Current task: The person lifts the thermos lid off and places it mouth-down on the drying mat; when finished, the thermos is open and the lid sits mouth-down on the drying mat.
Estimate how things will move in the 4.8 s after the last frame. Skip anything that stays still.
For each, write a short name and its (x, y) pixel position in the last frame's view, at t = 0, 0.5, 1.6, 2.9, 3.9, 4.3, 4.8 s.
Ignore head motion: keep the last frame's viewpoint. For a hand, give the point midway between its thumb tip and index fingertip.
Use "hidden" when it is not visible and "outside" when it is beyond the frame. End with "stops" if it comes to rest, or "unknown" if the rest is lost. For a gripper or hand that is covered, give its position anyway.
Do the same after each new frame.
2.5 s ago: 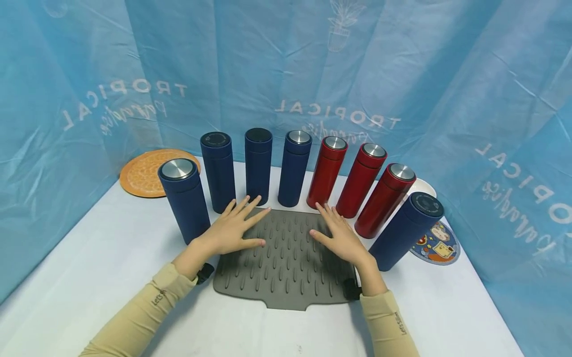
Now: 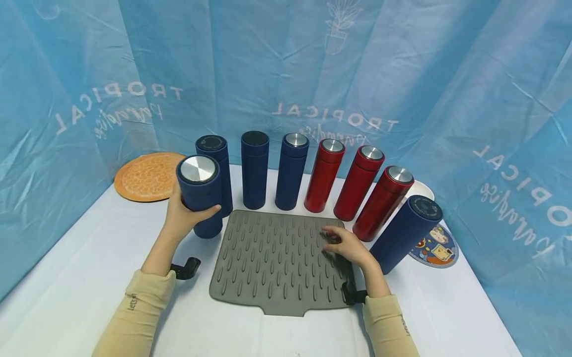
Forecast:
navy blue thermos body: (205, 206) (235, 208) (247, 221) (240, 223) stops
navy thermos lid with silver top: (198, 175) (269, 196) (304, 223) (297, 223) (295, 224) stops
left hand: (202, 187) (252, 201) (276, 221) (272, 223) stops

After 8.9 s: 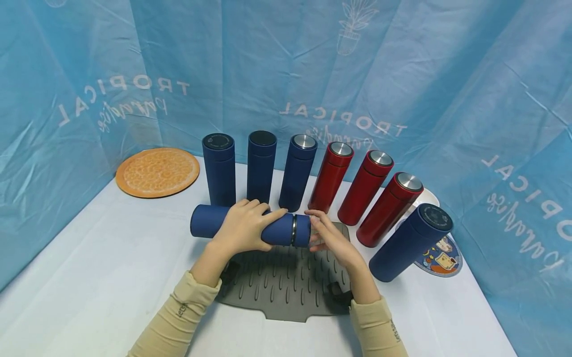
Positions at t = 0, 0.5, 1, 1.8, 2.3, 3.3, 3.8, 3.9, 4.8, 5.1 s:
navy blue thermos body: (241, 225) (240, 225) (242, 226) (240, 223) (209, 204) (191, 214) stops
navy thermos lid with silver top: (303, 231) (302, 230) (304, 231) (309, 226) (316, 220) (312, 222) (305, 217) (296, 216) (248, 219) (246, 219)
left hand: (274, 229) (274, 229) (274, 230) (271, 225) (218, 189) (189, 193) stops
right hand: (300, 216) (297, 224) (301, 219) (302, 222) (311, 216) (308, 219) (299, 210) (291, 209) (239, 215) (238, 217)

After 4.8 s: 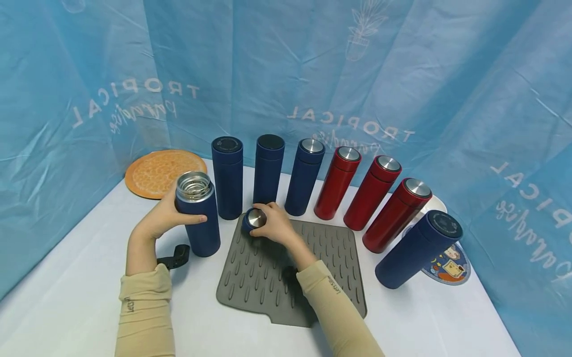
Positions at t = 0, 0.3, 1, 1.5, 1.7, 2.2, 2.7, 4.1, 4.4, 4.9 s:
left hand: (197, 194) (196, 195) (196, 195) (196, 192) (196, 192) (195, 191) (194, 191) (232, 180) (249, 176) (237, 168)
right hand: (246, 218) (245, 219) (244, 223) (247, 217) (257, 213) (298, 213) (324, 217) (339, 230) stops

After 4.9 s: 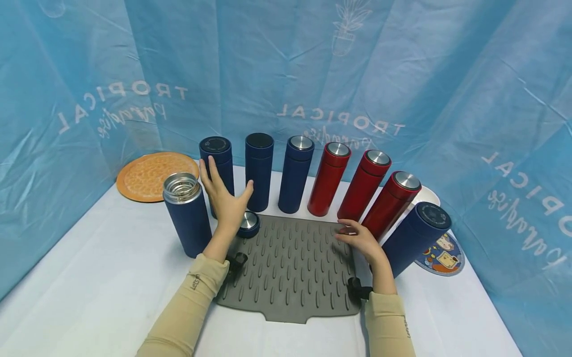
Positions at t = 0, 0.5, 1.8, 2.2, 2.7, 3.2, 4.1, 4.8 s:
navy blue thermos body: (222, 183) (220, 184) (233, 181) (248, 197) (257, 203) (263, 206) (266, 212) (262, 214)
navy thermos lid with black top: (215, 149) (215, 149) (229, 145) (243, 157) (264, 173) (300, 198) (320, 222) (319, 223)
left hand: (226, 168) (214, 166) (228, 162) (242, 176) (257, 190) (276, 205) (292, 218) (291, 218)
right hand: (331, 228) (331, 230) (330, 231) (330, 230) (327, 227) (325, 212) (314, 212) (311, 218)

